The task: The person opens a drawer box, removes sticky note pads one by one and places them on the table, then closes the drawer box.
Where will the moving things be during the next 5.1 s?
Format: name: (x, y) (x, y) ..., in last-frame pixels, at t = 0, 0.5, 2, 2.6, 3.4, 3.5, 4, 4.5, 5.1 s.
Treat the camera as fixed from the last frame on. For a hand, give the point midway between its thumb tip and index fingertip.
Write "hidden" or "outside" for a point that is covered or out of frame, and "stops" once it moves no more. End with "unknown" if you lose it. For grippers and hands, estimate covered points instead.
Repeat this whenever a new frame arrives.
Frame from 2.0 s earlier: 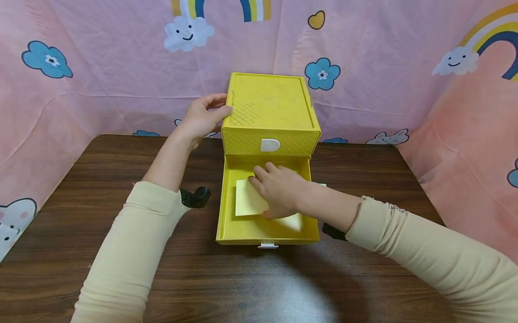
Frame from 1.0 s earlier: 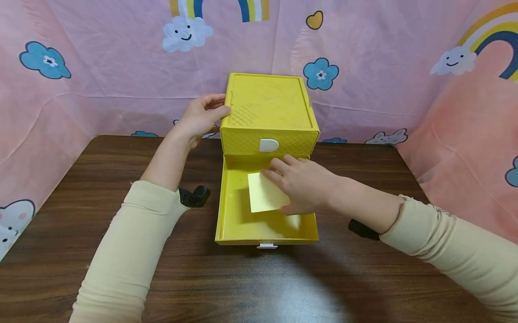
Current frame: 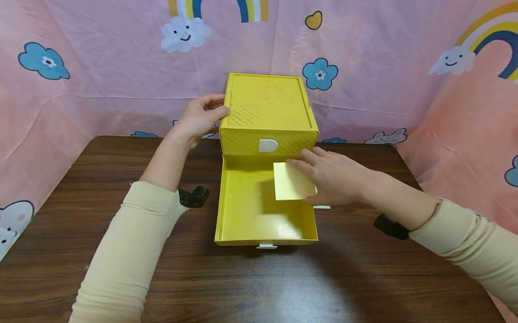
pale yellow sticky note pad: (294, 181) (309, 177) (334, 184) (338, 191) (341, 195) stops
right hand: (288, 182) (303, 177) (328, 185) (331, 191) (334, 195) stops

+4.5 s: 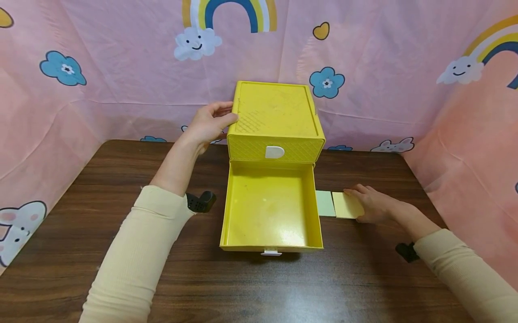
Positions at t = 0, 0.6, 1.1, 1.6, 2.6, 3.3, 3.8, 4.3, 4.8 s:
right hand: (342, 204) (341, 204) (339, 204) (339, 203) (332, 193) (330, 189) (325, 191) (313, 198) (295, 211)

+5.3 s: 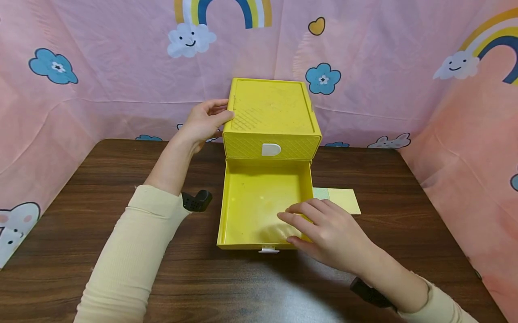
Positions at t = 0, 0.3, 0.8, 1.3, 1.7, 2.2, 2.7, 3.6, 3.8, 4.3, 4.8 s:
yellow drawer with white handle: (269, 207) (269, 207) (269, 207) (269, 207) (269, 207) (269, 207) (269, 207) (269, 207) (269, 205) (269, 200) (270, 196)
right hand: (275, 227) (264, 237) (255, 254) (256, 258) (262, 250) (262, 249) (263, 248) (262, 246) (263, 244) (263, 234) (263, 224)

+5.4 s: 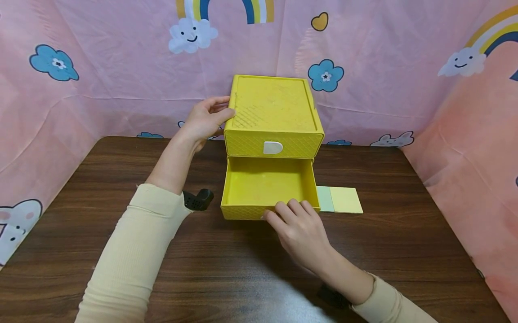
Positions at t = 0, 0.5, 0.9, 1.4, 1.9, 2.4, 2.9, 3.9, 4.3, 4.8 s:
yellow drawer with white handle: (270, 189) (270, 186) (270, 182) (270, 178) (270, 174) (270, 172) (270, 169) stops
right hand: (262, 212) (260, 203) (258, 196) (258, 189) (261, 178) (263, 172) (264, 168) (264, 164) (264, 164) (265, 169)

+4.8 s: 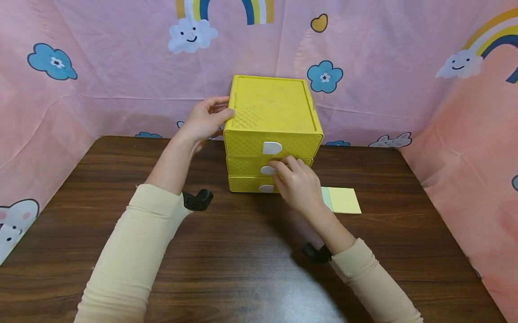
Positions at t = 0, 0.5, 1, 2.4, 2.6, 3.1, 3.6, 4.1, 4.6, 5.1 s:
yellow drawer with white handle: (266, 185) (266, 185) (266, 185) (266, 186) (266, 186) (266, 188) (266, 191) (266, 194) (266, 197) (266, 202)
right hand: (265, 169) (271, 174) (269, 185) (260, 190) (260, 190) (262, 192) (262, 196) (263, 205) (265, 211) (266, 219)

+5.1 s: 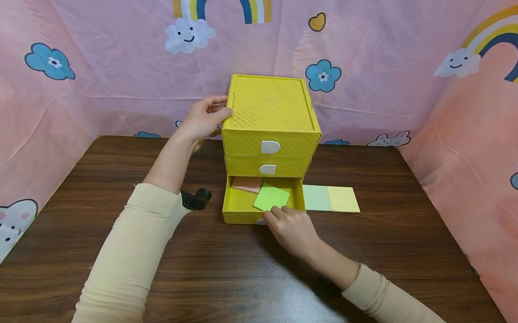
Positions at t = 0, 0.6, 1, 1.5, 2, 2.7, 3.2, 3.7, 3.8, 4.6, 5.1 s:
yellow drawer with white handle: (264, 201) (264, 204) (264, 207) (263, 211) (263, 213) (263, 216) stops
right hand: (264, 219) (264, 227) (262, 233) (262, 240) (262, 245) (261, 253) (262, 256) stops

